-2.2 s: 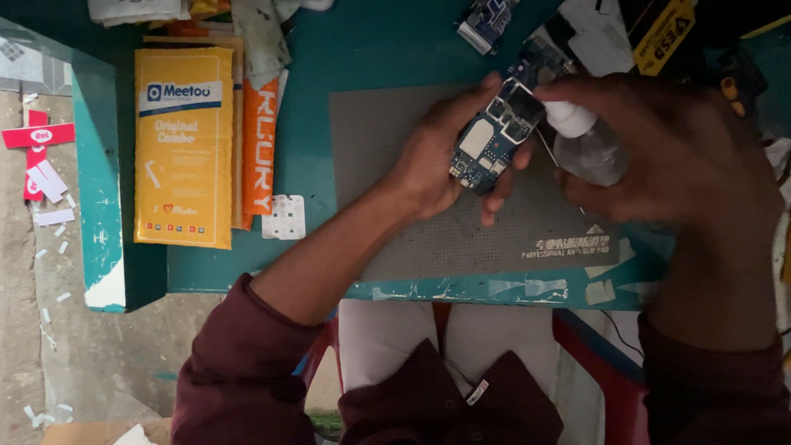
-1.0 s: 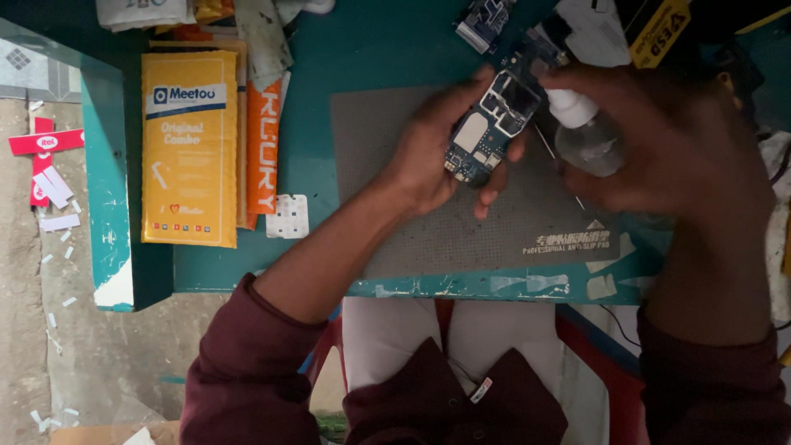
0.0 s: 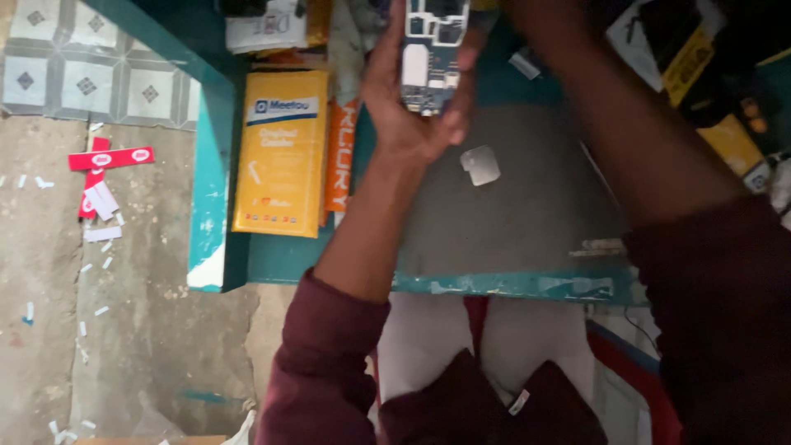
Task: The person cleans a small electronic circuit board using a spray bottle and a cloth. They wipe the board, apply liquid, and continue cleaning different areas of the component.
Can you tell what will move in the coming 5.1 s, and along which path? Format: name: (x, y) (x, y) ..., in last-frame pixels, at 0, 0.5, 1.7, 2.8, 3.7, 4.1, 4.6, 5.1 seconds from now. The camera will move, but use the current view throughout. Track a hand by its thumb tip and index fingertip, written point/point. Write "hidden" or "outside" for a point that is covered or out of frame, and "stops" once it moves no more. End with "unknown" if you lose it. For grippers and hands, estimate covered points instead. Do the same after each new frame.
blue phone circuit board: (434, 43) (497, 76) (566, 116) (562, 135) (569, 129) (571, 131) (563, 124) (556, 107)
green and black brush: (648, 124) (648, 124) (660, 105) (660, 93) (659, 94) (665, 87) (668, 65) (689, 95)
left hand: (381, 16)/(446, 36) (461, 45)/(517, 63) (546, 82)/(602, 116) (555, 92)/(580, 132) (557, 97)/(581, 138) (559, 97)/(578, 140) (550, 104)/(567, 146) (534, 77)/(568, 114)

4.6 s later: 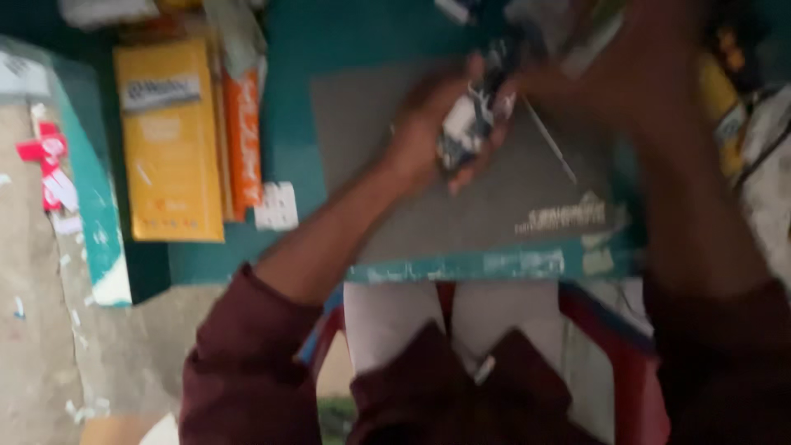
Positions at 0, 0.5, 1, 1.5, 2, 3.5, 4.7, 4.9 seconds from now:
blue phone circuit board: (484, 99) (467, 84) (479, 102) (481, 96) (483, 106) (479, 109) (479, 120) (480, 114)
green and black brush: (603, 17) (629, 53) (600, 67) (591, 46) hidden (567, 87) hidden hidden
left hand: (467, 77)/(494, 123) (435, 50)/(482, 90) (457, 63)/(496, 103) (459, 65)/(503, 106) (452, 67)/(492, 103) (456, 69)/(495, 113) (474, 79)/(492, 129) (468, 78)/(497, 121)
right hand: (522, 95)/(576, 25) (590, 66)/(614, 60) (532, 96)/(581, 81) (527, 93)/(573, 54) (510, 122)/(555, 51) (523, 110)/(557, 74) (514, 103)/(565, 79) (520, 108)/(550, 71)

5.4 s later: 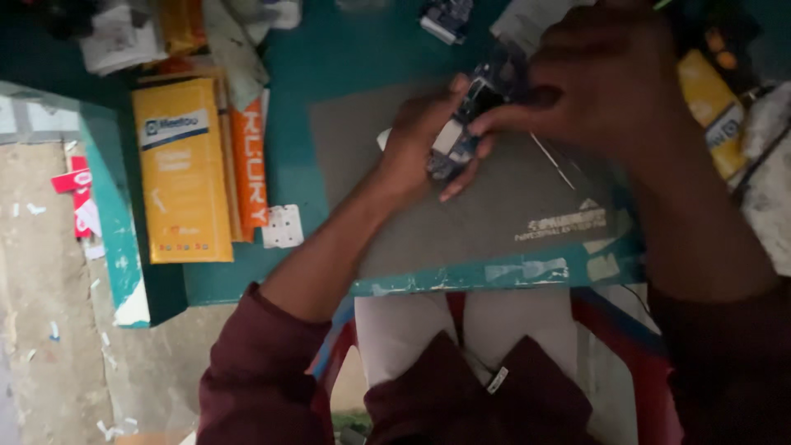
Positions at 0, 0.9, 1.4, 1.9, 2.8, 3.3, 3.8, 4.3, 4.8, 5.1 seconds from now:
blue phone circuit board: (472, 117) (474, 98) (472, 107) (478, 100) (474, 113) (418, 52) (372, 45) (388, 51) (467, 73) (471, 72)
green and black brush: (544, 95) (566, 62) (543, 85) (546, 90) (595, 46) (626, 18) (661, 124) stops
small metal shield cover with label: (384, 140) (384, 140) (384, 140) (384, 140) (384, 140) (384, 140) (384, 140) (425, 107) (469, 72) (475, 51)
left hand: (450, 74)/(483, 118) (448, 71)/(486, 113) (453, 72)/(485, 114) (460, 66)/(479, 128) (465, 70)/(483, 118) (383, 21)/(430, 63) (319, 8)/(398, 29) (337, 31)/(415, 36) (433, 63)/(486, 57) (440, 61)/(488, 48)
right hand: (507, 110)/(558, 73) (508, 112)/(540, 74) (505, 113)/(552, 74) (495, 123)/(544, 79) (483, 98)/(549, 61) (539, 39)/(592, 26) (446, 136)/(446, 104) (470, 94)/(467, 92) (506, 58)/(493, 69) (497, 81)/(496, 52)

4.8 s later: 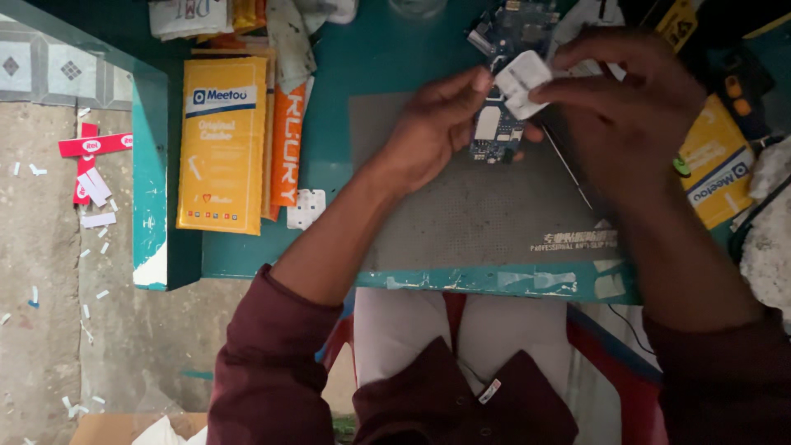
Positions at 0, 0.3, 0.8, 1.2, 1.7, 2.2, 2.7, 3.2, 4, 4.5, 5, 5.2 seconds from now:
blue phone circuit board: (509, 89) (512, 89) (510, 90) (516, 87) (516, 63) (525, 73) (506, 63) (529, 90) (506, 71) (505, 63) (518, 124) (537, 104)
small metal shield cover with label: (524, 84) (533, 65) (538, 56) (529, 65) (528, 63) (533, 78) (520, 65) (534, 92) (516, 78) (512, 65) (525, 114) (538, 95)
left hand: (482, 75)/(527, 77) (489, 74)/(529, 70) (484, 76)/(522, 68) (495, 85)/(529, 65) (497, 86)/(513, 76) (503, 100)/(514, 89) (493, 78)/(519, 70) (505, 105)/(514, 91) (490, 88)/(492, 94) (495, 94)/(501, 71) (505, 113)/(489, 137) (476, 57)/(457, 109)
right hand: (550, 78)/(539, 87) (538, 99)/(544, 71) (524, 101)/(535, 68) (530, 102)/(530, 83) (535, 83)/(560, 49) (543, 75)/(549, 70) (525, 98)/(530, 93) (538, 99)/(562, 85) (518, 102)/(526, 90) (525, 92)/(526, 78) (540, 137)/(541, 134) (573, 80)/(570, 75)

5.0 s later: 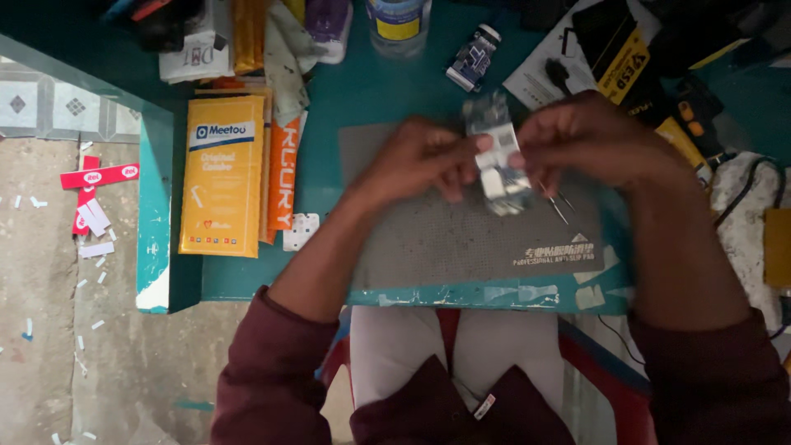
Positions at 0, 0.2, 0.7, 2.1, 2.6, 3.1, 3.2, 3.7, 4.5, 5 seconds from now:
blue phone circuit board: (497, 153) (512, 135) hidden hidden hidden hidden hidden hidden hidden hidden
small metal shield cover with label: (497, 146) (507, 130) hidden hidden hidden hidden hidden hidden hidden hidden
blue and silver pocket microscope: (473, 58) (473, 58) (473, 58) (484, 75) (479, 65) (480, 68) (479, 68) (475, 66) (476, 67) (481, 62)
left hand: (483, 144)/(471, 165) (455, 96)/(441, 141) (411, 61)/(386, 40) (382, 24)/outside (377, 23)/outside (373, 22)/outside (373, 22)/outside stops
right hand: (517, 164)/(518, 161) (542, 114)/(540, 110) (523, 172)/(550, 157) (497, 106)/(482, 72) (493, 97)/(496, 71) (495, 99)/(497, 71) (494, 101)/(497, 72) (491, 101)/(496, 73) (492, 100)/(496, 73) (502, 91)/(503, 67)

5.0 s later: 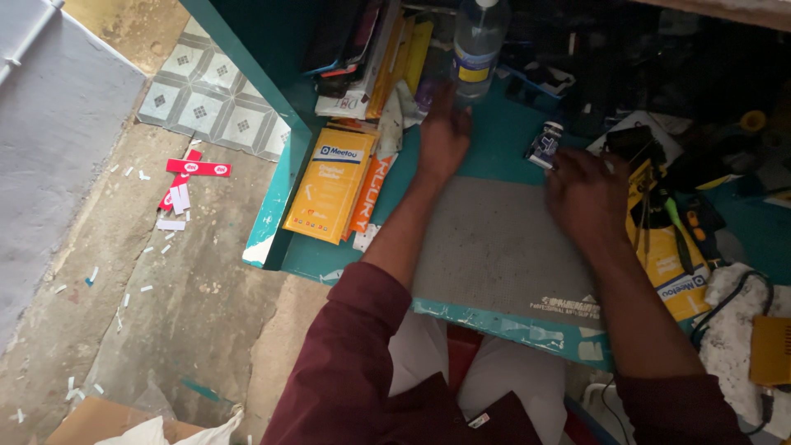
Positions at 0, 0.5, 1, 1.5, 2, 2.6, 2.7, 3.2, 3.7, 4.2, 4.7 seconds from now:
right hand: (553, 174)/(556, 158) (551, 171)/(557, 165) (543, 181)/(551, 175) (553, 175)/(557, 162) (558, 166)/(561, 152) (556, 178)/(543, 151) stops

